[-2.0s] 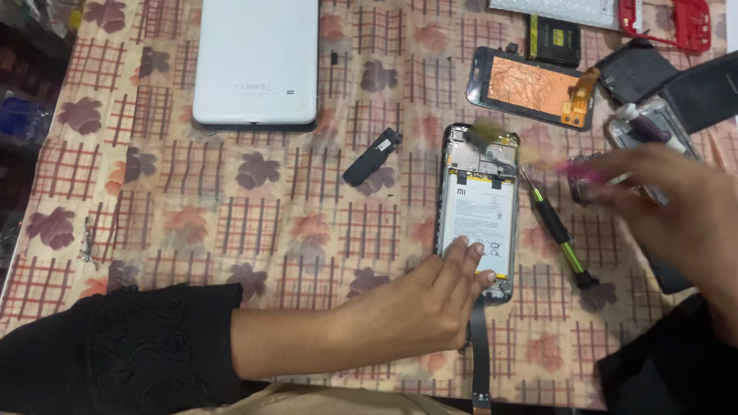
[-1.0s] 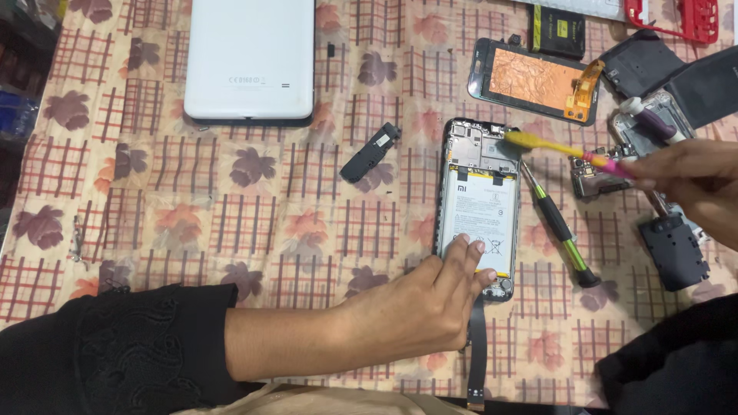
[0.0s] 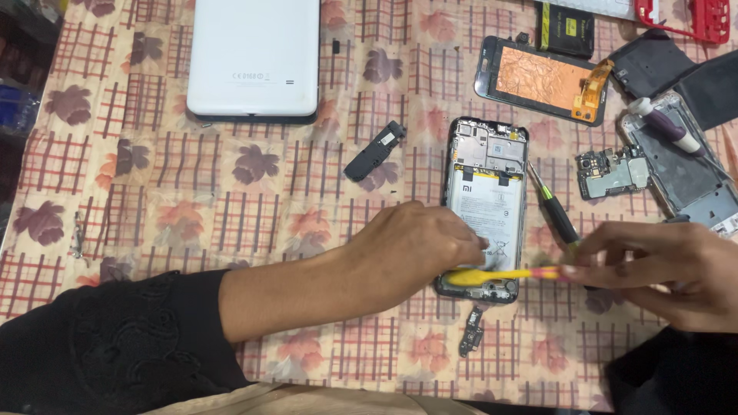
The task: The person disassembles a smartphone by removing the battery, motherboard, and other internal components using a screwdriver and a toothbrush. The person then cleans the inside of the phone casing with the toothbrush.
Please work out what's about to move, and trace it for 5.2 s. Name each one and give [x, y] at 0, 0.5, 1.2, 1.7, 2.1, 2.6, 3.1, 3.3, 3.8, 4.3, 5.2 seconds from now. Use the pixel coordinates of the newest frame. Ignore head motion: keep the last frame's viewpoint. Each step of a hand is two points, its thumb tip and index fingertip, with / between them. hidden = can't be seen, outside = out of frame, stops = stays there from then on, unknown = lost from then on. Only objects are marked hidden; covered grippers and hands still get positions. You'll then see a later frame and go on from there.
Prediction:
yellow and pink toothbrush: [551, 272] [602, 270] [667, 196] [660, 138] [628, 140] [631, 137] [631, 137] [630, 140] [647, 141] [552, 217] [606, 214]
white Mi phone battery: [484, 222] [484, 222] [484, 222] [484, 222] [484, 222] [478, 226] [476, 237] [393, 136] [290, 186] [294, 198] [294, 198]
left hand: [465, 264]/[477, 263] [447, 262]/[466, 261] [456, 255]/[471, 250] [458, 280]/[490, 175] [448, 273]/[461, 193] [445, 287]/[459, 207] [515, 207]/[513, 212] [427, 94]/[421, 87] [309, 144]/[304, 123] [375, 298]/[374, 279] [398, 339]/[442, 294]
right hand: [608, 280]/[575, 287] [619, 267]/[614, 270] [660, 206]/[637, 194] [680, 153]/[668, 129] [635, 159]/[640, 131] [612, 179]/[609, 150] [621, 184]/[630, 155] [633, 169]/[659, 136] [659, 161]/[680, 148] [593, 218]/[585, 217] [637, 211]/[630, 223]

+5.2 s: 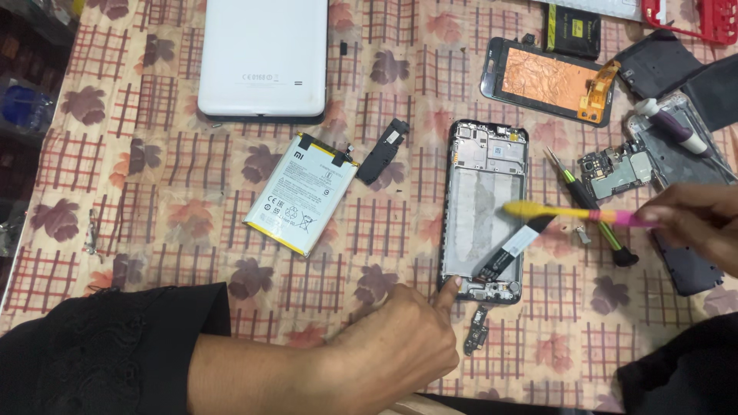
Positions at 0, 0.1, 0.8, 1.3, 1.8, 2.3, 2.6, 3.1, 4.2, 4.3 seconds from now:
yellow and pink toothbrush: [617, 218] [611, 265] [579, 249] [585, 203] [678, 148] [673, 156] stops
phone motherboard: [616, 172] [616, 172] [616, 172] [616, 172] [616, 172] [624, 186] [622, 182] [567, 160] [491, 152] [492, 152]
left hand: [405, 341]/[450, 296] [406, 341]/[451, 296] [394, 342]/[438, 302] [398, 339]/[441, 299] [393, 337]/[439, 298] [397, 330]/[444, 298] [401, 337]/[436, 301] [406, 338]/[421, 302] [419, 339]/[411, 318] [417, 339]/[411, 317]
right hand: [648, 215]/[642, 227] [639, 242]/[636, 252] [595, 244]/[585, 233] [610, 234]/[594, 200] [685, 163]/[689, 142] [633, 201]/[638, 162] [650, 187]/[652, 166] [614, 160]/[617, 142] [537, 138]/[518, 136] [538, 140]/[516, 134]

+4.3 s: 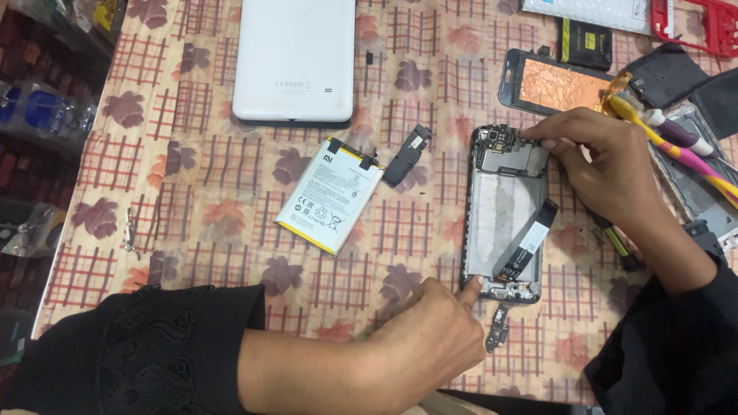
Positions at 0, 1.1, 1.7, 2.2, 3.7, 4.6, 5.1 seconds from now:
white Mi phone battery: [330, 197] [330, 197] [330, 197] [330, 197] [340, 210] [509, 211] [517, 222]
phone motherboard: [511, 152] [512, 153] [513, 153] [512, 154] [536, 159] stops
black flex ribbon cable: [530, 240] [530, 240] [530, 240] [530, 240] [529, 252] [543, 279] [541, 275]
left hand: [436, 335]/[429, 313] [436, 337]/[421, 331] [438, 337]/[420, 329] [430, 340]/[415, 330] [321, 197]/[345, 148] [520, 178]/[508, 160] [529, 180]/[525, 173]
right hand: [554, 141]/[533, 136] [546, 177]/[512, 176] [518, 185]/[502, 152] [524, 182]/[509, 150] [556, 270]/[537, 234] [576, 268]/[544, 275] [566, 261]/[532, 269]

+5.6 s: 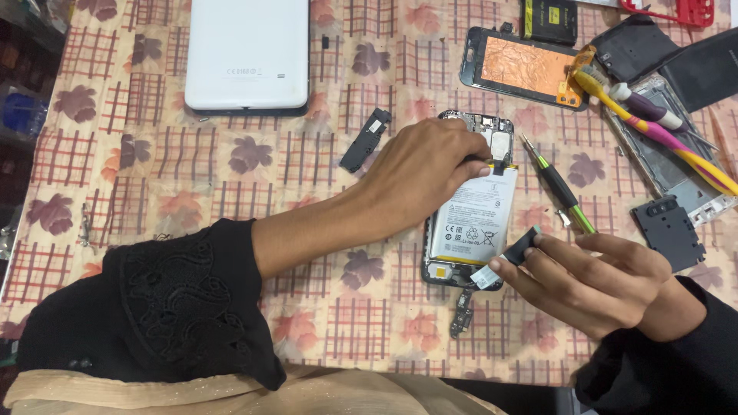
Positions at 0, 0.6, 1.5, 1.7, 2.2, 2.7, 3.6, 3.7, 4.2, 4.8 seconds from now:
black flex ribbon cable: [499, 265] [501, 258] [493, 255] [492, 255] [494, 253] [492, 254] [495, 250] [496, 249] [489, 221] [476, 216]
left hand: [482, 169]/[480, 161] [460, 155]/[477, 138] [470, 158]/[478, 156] [465, 161]/[476, 157] [465, 173]/[487, 164] [465, 165]/[490, 156] [457, 171]/[477, 155] [465, 167]/[483, 150] [463, 160]/[484, 140] [459, 165]/[471, 155]
right hand: [542, 252]/[498, 268] [524, 254]/[508, 244] [515, 248]/[504, 242] [517, 248]/[503, 242] [514, 244]/[503, 236] [512, 250]/[501, 239] [515, 249]/[505, 240] [517, 245]/[504, 234] [520, 223]/[500, 205] [509, 231]/[483, 196]

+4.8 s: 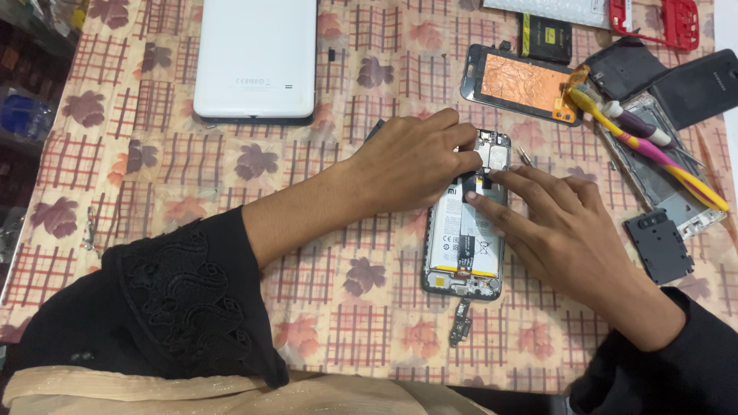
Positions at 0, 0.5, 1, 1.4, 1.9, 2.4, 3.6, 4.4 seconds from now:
black speaker module: [375, 130] [375, 130] [375, 130] [375, 130] [375, 130] [375, 130] [375, 130] [362, 167]
left hand: [451, 171]/[463, 162] [452, 172]/[458, 167] [469, 177]/[468, 162] [453, 161]/[456, 166] [450, 170]/[459, 165] [453, 167]/[458, 165] [452, 161]/[463, 156] [354, 132]/[359, 133]
right hand: [500, 236]/[475, 202] [502, 237]/[479, 200] [506, 238]/[486, 201] [505, 237]/[479, 198] [491, 253]/[478, 199] [498, 241]/[483, 197] [501, 244]/[488, 197] [590, 226]/[606, 207]

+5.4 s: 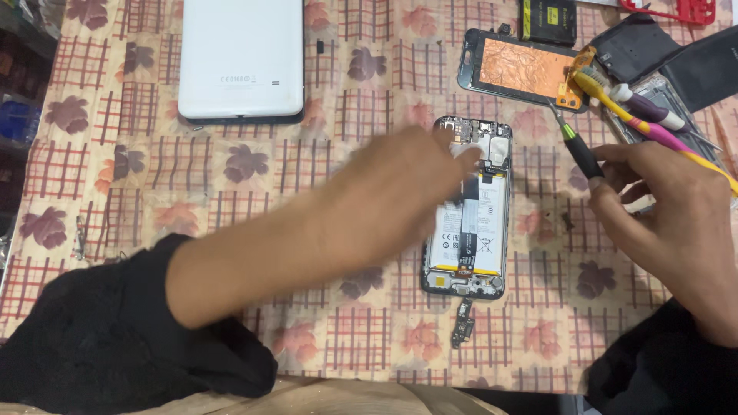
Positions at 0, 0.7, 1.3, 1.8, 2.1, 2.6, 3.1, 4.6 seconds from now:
black and green screwdriver: [585, 161] [650, 191] [494, 330] [517, 331] [519, 335] [528, 339] [559, 337] [531, 320]
small charging port board: [462, 324] [462, 324] [466, 334] [499, 294] [485, 295] [489, 282] [493, 269] [488, 290]
left hand: [408, 192]/[460, 145] [376, 273]/[384, 258] [395, 311]/[401, 294] [468, 301]/[455, 290] [455, 301]/[444, 297] [477, 307]/[472, 299] [475, 282]/[483, 260] [432, 286]/[438, 285]
right hand: [614, 189]/[614, 161] [611, 227]/[610, 212] [518, 335]/[477, 310] [511, 319]/[522, 299] [517, 322]/[515, 298] [530, 324]/[516, 298] [518, 291]/[515, 270] [506, 295]/[505, 279]

